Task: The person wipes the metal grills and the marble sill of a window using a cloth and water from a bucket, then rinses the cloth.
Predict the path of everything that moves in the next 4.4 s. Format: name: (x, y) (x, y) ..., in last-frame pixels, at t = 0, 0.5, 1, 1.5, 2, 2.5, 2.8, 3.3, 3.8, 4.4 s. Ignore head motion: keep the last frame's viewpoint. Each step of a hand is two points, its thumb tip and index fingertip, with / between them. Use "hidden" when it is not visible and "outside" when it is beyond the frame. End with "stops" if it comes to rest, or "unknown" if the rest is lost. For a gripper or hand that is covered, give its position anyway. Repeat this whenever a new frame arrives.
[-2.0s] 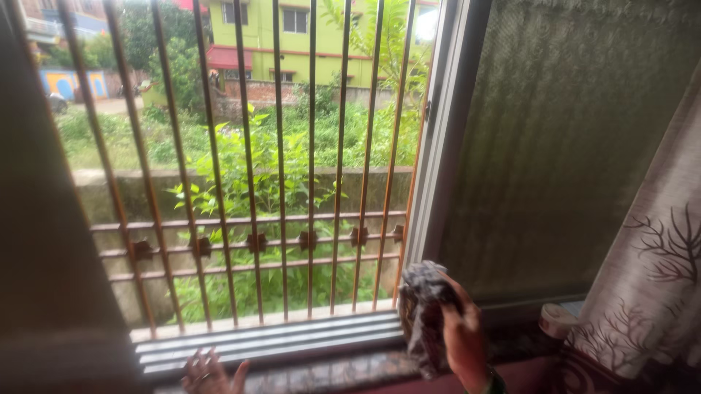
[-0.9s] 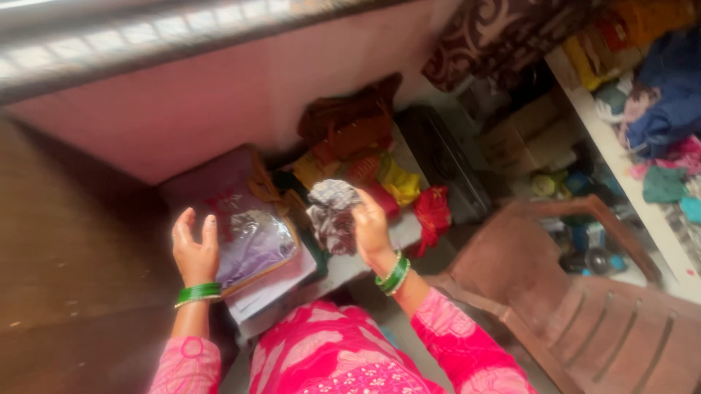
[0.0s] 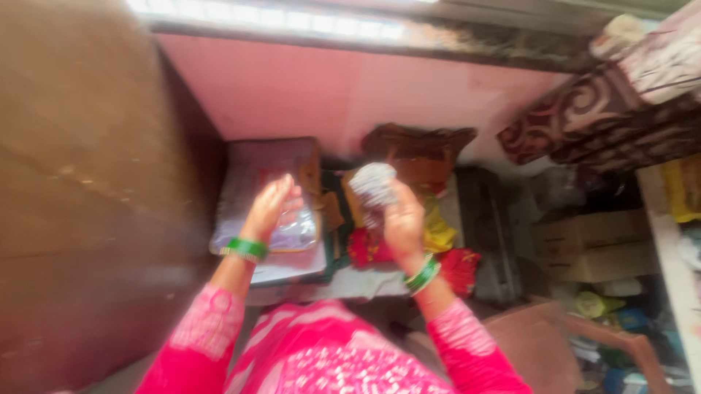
grey patterned cloth: (375, 188) (390, 104) outside outside hidden hidden hidden outside hidden outside
left hand: (286, 183)/(294, 186) (229, 19)/(233, 22) outside outside outside outside outside outside outside outside
right hand: (393, 206)/(388, 183) (420, 113)/(416, 86) outside outside unknown

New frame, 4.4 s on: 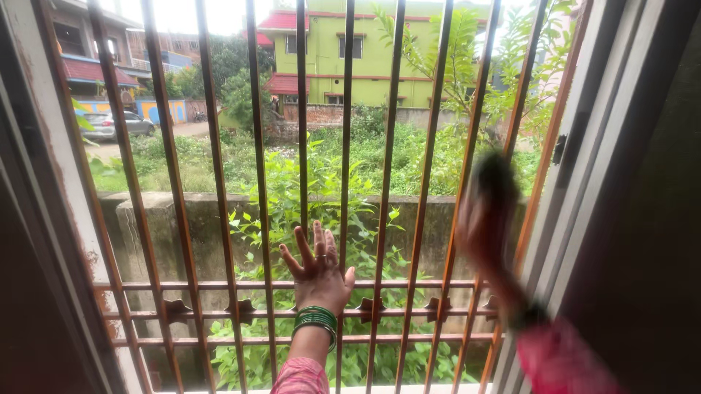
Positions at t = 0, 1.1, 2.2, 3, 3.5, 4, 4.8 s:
grey patterned cloth: (494, 177) (376, 9) (333, 85) (288, 74) (300, 277) (263, 98) (235, 30)
left hand: (353, 266)/(326, 230) (353, 264)/(327, 230) (351, 272)/(323, 232) (269, 266)/(215, 222) (278, 269)/(214, 222) (273, 268)/(214, 223) (281, 274)/(233, 225)
right hand: (467, 189)/(472, 169) (394, 54)/(394, 21) (334, 104)/(340, 72) (300, 63)/(323, 20) (299, 261)/(307, 252) (253, 42)/(246, 12) (212, 78)/(217, 48)

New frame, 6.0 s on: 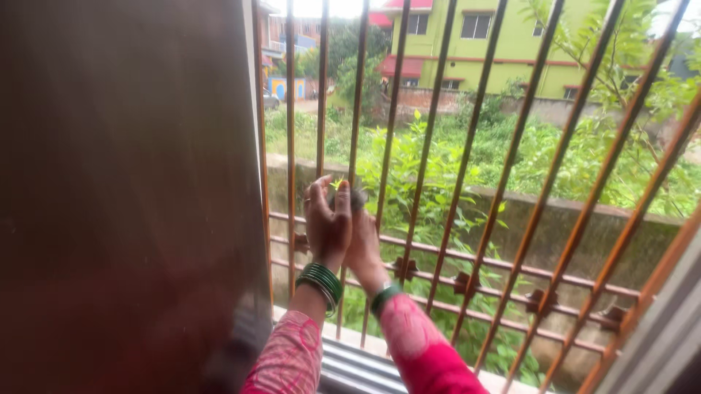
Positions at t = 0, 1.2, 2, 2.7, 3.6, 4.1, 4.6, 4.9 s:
grey patterned cloth: (357, 200) (305, 24) (319, 128) hidden hidden (259, 137) (269, 231) (323, 276)
left hand: (347, 184)/(331, 179) (348, 25)/outside (328, 133)/(311, 112) (302, 28)/(299, 5) (280, 51)/(272, 17) (265, 166)/(259, 133) (279, 249)/(269, 223) (292, 235)/(293, 229)
right hand: (334, 215)/(348, 182) (386, 123)/(398, 108) (361, 84)/(372, 43) (356, 71)/(376, 35) (357, 68)/(373, 42) (357, 78)/(359, 65) unknown

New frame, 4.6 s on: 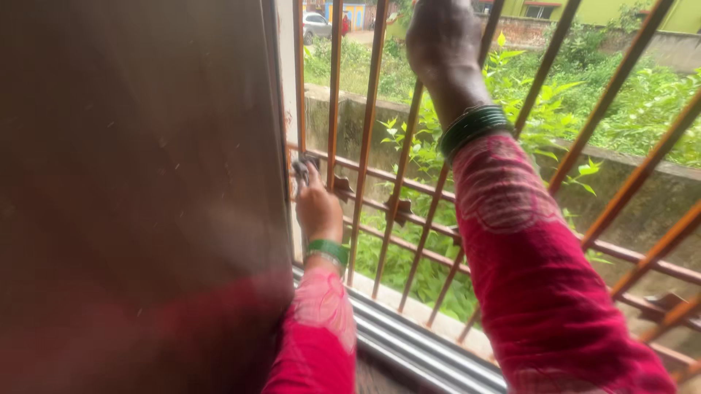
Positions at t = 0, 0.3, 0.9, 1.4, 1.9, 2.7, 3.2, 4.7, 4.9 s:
grey patterned cloth: (305, 167) (364, 229) (321, 211) (314, 167) (334, 143) (368, 244) (410, 192) (503, 224) (476, 230)
left hand: (316, 190)/(305, 158) (330, 176)/(332, 168) (372, 143)/(317, 120) (365, 151)/(355, 140) (358, 151)/(353, 139) (367, 146)/(363, 138) (381, 154)/(380, 150) (462, 144)/(407, 102) (461, 142)/(406, 102)

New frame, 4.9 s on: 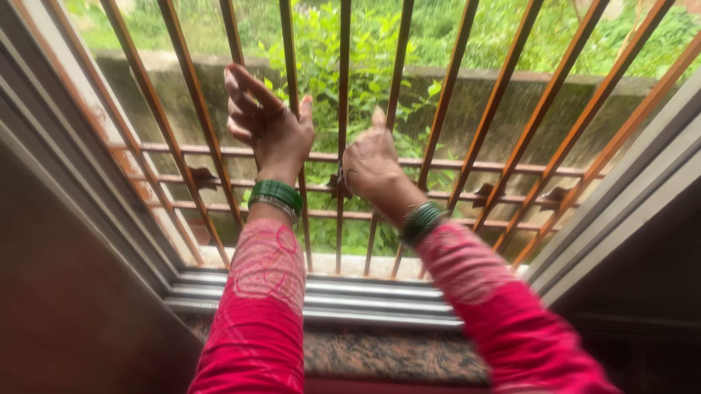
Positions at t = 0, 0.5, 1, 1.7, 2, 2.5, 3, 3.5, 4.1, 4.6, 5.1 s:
grey patterned cloth: (344, 181) (404, 182) (404, 175) (445, 180) (486, 177) (485, 179) (506, 194) (571, 176) (520, 220) (493, 218) (450, 223)
left hand: (306, 100)/(229, 71) (381, 109)/(316, 69) (394, 116)/(341, 75) (396, 110)/(346, 79) (467, 139)/(422, 100) (437, 133)/(431, 99) (429, 136)/(429, 109) (426, 137)/(429, 108) (425, 134)/(426, 106) (430, 139)/(428, 111) (431, 138)/(429, 109)
right hand: (357, 161)/(372, 178) (399, 191)/(408, 177) (403, 185)/(403, 171) (449, 188)/(450, 175) (482, 187)/(494, 171) (481, 194)/(487, 179) (521, 167)/(525, 172) (546, 197)/(590, 171) (502, 231)/(528, 205) (482, 233)/(505, 210) (453, 214)/(465, 188)

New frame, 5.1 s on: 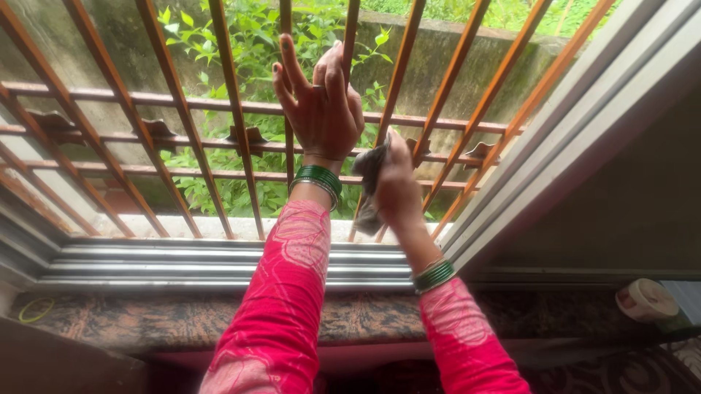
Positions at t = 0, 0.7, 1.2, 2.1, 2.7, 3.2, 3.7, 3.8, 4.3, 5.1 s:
grey patterned cloth: (370, 181) (333, 180) (340, 191) (305, 191) (291, 166) (210, 153) (214, 151) (218, 190) (204, 150) (171, 144)
left hand: (340, 81)/(335, 43) (314, 119)/(262, 65) (282, 138)/(180, 64) (273, 153)/(199, 66) (255, 120)/(206, 70) (201, 109)/(130, 57) (198, 116)/(155, 68) (194, 111)/(152, 64) (134, 107)/(143, 56) (123, 94)/(84, 29)
right hand: (375, 171)/(386, 143) (341, 168)/(350, 142) (337, 181)/(346, 165) (302, 190)/(307, 169) (257, 162)/(268, 131) (223, 175)/(220, 149) (219, 166)/(216, 142) (227, 194)/(219, 174) (168, 171)/(159, 141) (104, 170)/(98, 157)

